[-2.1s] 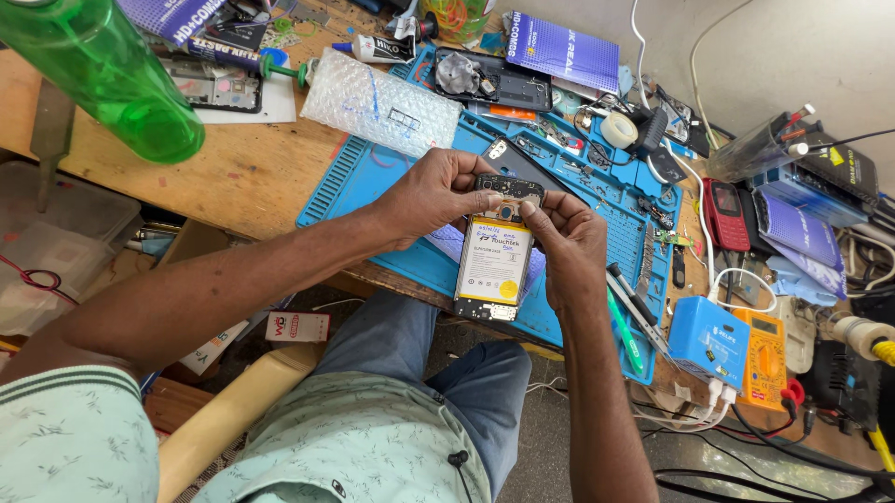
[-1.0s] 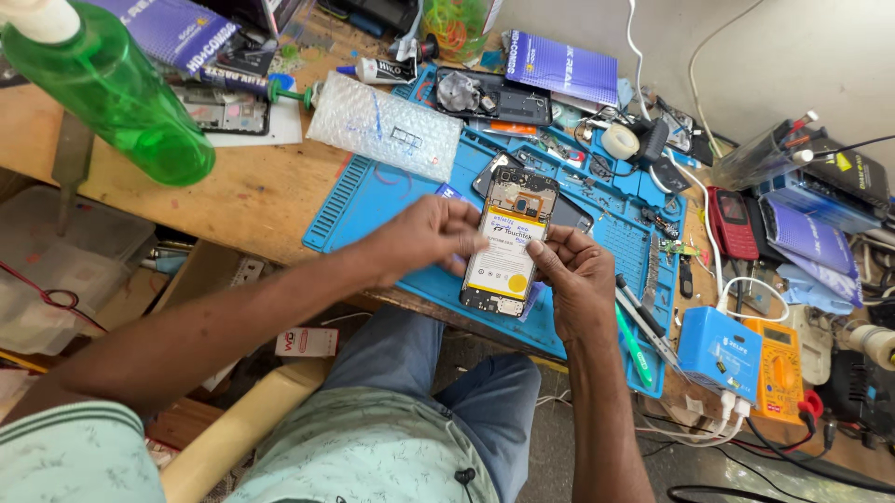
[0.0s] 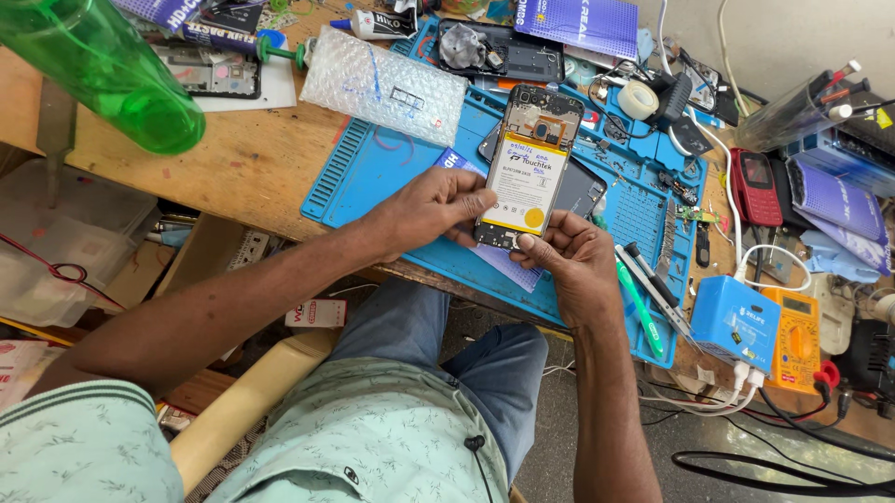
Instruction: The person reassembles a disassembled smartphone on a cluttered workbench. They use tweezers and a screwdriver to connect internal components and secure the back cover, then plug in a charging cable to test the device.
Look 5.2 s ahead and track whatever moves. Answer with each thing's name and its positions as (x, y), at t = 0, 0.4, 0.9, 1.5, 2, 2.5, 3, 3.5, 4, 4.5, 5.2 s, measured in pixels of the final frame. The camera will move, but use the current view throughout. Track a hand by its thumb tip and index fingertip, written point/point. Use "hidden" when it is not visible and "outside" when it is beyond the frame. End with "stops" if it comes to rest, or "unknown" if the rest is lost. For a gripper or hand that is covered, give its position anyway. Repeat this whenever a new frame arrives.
smartphone body: (529, 169) (528, 198) (509, 223) (502, 231) (495, 226) (494, 232) (497, 231) (483, 236) (483, 236) (508, 226) (548, 199)
dark phone back cover: (576, 186) (576, 186) (576, 186) (576, 186) (576, 186) (576, 186) (576, 186) (525, 168) (431, 161) (412, 173) (419, 182)
left hand: (492, 199)/(502, 206) (473, 170)/(484, 158) (449, 191)/(464, 165) (466, 198)/(476, 166) (448, 237)/(474, 163) (446, 243)/(461, 170) (446, 242)/(458, 170) (418, 166)/(425, 111) (379, 133)/(437, 108) (332, 130)/(420, 118) (346, 124)/(436, 128)
right hand: (521, 239)/(523, 216) (571, 234)/(559, 214) (567, 240)/(564, 227) (675, 241)/(676, 228) (665, 270)/(668, 262) (654, 280)/(661, 269) (620, 264)/(632, 247) (546, 226)/(587, 149) (460, 251)/(517, 157) (503, 267)/(533, 200) (567, 205)/(560, 176)

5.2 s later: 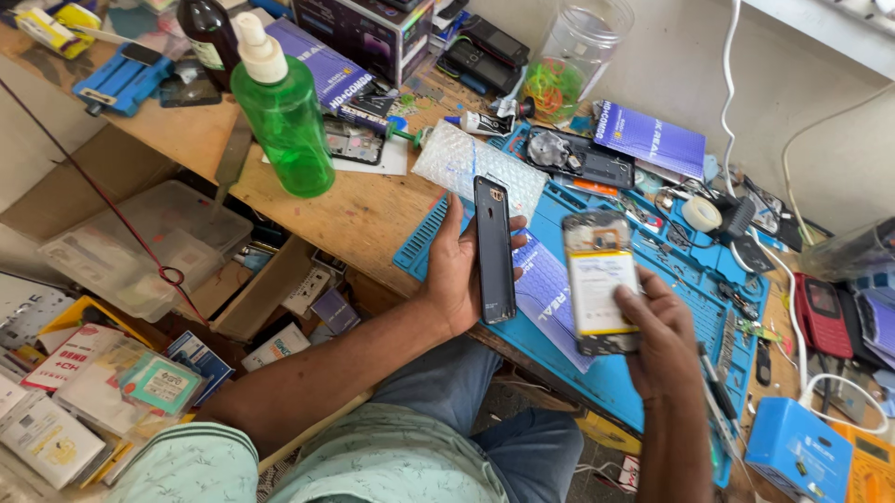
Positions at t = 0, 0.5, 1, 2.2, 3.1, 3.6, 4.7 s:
smartphone body: (603, 282) (546, 260) (590, 265) (585, 309) (577, 316) (575, 315) (547, 250)
dark phone back cover: (494, 250) (500, 258) (504, 254) (475, 236) (487, 240) (489, 241) (514, 264)
left hand: (446, 197)/(513, 210) (468, 207)/(532, 217) (457, 194)/(529, 207) (424, 177)/(503, 180) (433, 192)/(503, 195) (449, 200)/(498, 204) (477, 219)/(539, 225)
right hand: (621, 290)/(615, 264) (554, 264)/(567, 240) (608, 275)/(619, 248) (606, 312)/(614, 280) (585, 319)/(605, 292) (585, 318)/(602, 292) (547, 266)/(564, 233)

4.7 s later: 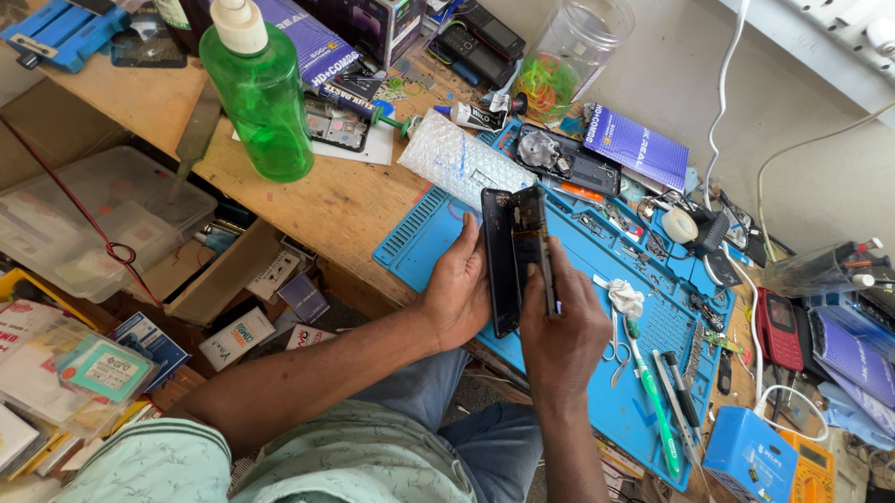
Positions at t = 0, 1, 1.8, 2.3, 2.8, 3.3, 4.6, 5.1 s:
smartphone body: (537, 251) (512, 259) (550, 295) (572, 301) (565, 259) (571, 274) (546, 297) (554, 303)
left hand: (466, 215)/(528, 225) (509, 232)/(529, 211) (554, 270)/(574, 259) (592, 265)/(606, 252) (540, 207)/(546, 192) (533, 237)/(539, 217) (537, 284)/(544, 273) (525, 285)/(536, 270)
right hand: (535, 267)/(555, 234) (500, 327)/(532, 265) (551, 322)/(567, 293) (616, 300)/(638, 278) (577, 318)/(589, 298) (600, 317)/(613, 312) (558, 310)/(573, 290) (575, 328)/(588, 313)

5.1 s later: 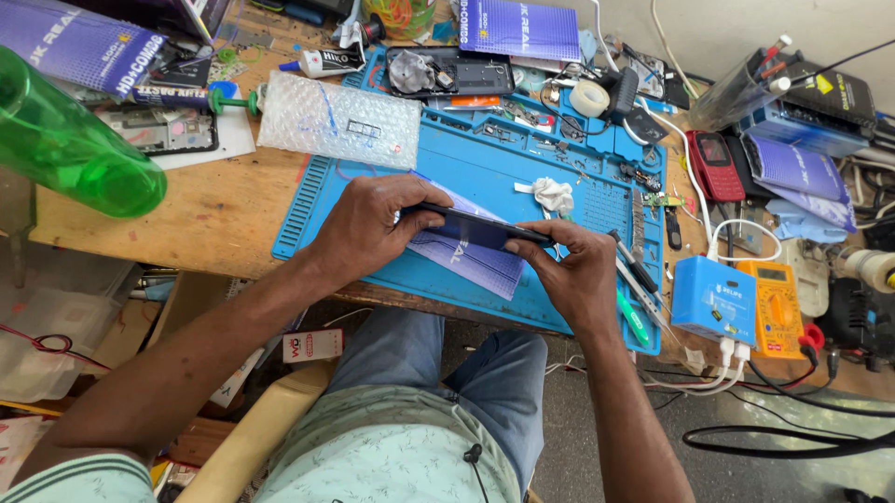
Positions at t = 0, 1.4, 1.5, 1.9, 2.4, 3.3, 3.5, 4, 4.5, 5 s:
smartphone body: (478, 228) (462, 217) (459, 218) (469, 223) (479, 227) (491, 219) (498, 219) (482, 236) (460, 244) (449, 244)
left hand: (439, 222)/(444, 202) (451, 219)/(455, 196) (454, 216)/(457, 196) (447, 217)/(448, 198) (444, 218)/(448, 195) (502, 212)/(500, 179) (494, 210)/(498, 185) (476, 233)/(476, 221) (370, 142)/(382, 124) (364, 127)/(357, 117)
right hand: (510, 245)/(519, 224) (476, 231)/(485, 211) (472, 226)/(481, 207) (493, 235)/(500, 216) (524, 245)/(531, 223) (522, 221)/(536, 189) (537, 220)/(552, 195) (509, 251)/(521, 232) (509, 243)/(509, 231) (409, 149)/(409, 139)

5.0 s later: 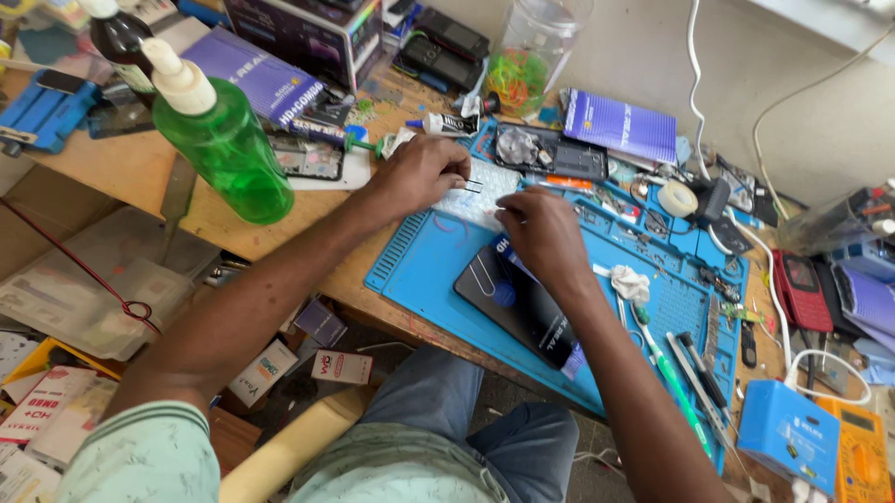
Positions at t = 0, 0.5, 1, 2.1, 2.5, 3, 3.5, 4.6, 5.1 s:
smartphone body: (516, 306) (516, 306) (516, 306) (516, 306) (528, 316) (555, 327) (562, 320) stops
black SIM tray: (468, 184) (544, 177) (579, 180) (554, 199) (647, 192) (673, 348) (626, 324) (619, 316) (615, 318)
small red and white SIM card: (499, 211) (564, 181) (585, 182) (555, 204) hidden hidden hidden hidden hidden
left hand: (462, 185)/(458, 176) (528, 174)/(527, 177) (555, 185)/(555, 189) (549, 198)/(551, 204) (527, 321)/(544, 274) (549, 327)/(548, 312) (561, 318)/(558, 306) stops
right hand: (501, 214)/(502, 205) (572, 192)/(570, 181) (589, 197)/(587, 186) (551, 216)/(551, 196) (643, 220)/(653, 188) (648, 359)/(682, 338) (607, 331)/(631, 309) (602, 324)/(628, 297) (601, 323)/(618, 305)

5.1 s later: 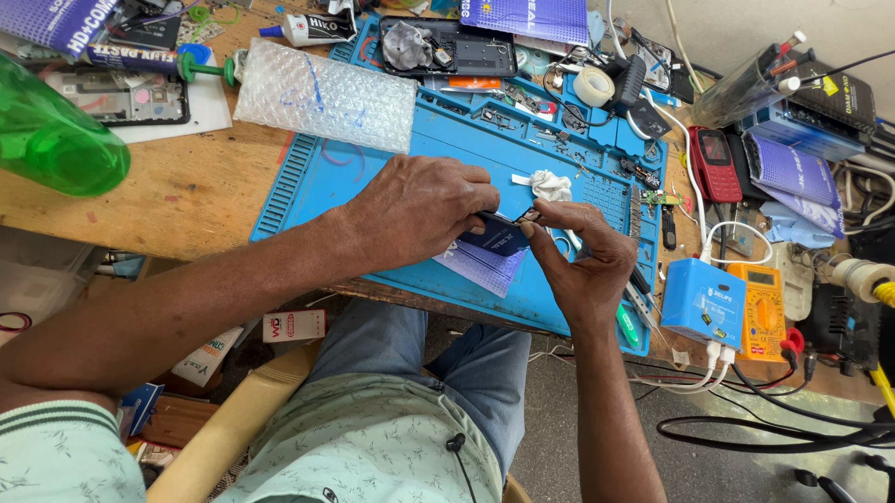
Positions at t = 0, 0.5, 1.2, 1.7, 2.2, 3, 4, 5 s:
smartphone body: (482, 232) (482, 231) (486, 231) (486, 232) (488, 233) (489, 233) (492, 179) (491, 207)
left hand: (482, 229)/(480, 211) (482, 230)/(481, 211) (481, 229)/(476, 216) (480, 232)/(475, 219) (480, 236)/(477, 224) (480, 237)/(480, 219) (473, 169)/(481, 134) (479, 180)/(483, 145)
right hand: (525, 226)/(539, 203) (524, 228)/(532, 210) (534, 230)/(527, 225) (523, 237)/(519, 235) (523, 233)/(516, 230) (505, 229)/(515, 240) (569, 247)/(581, 218) (513, 246)/(560, 197)

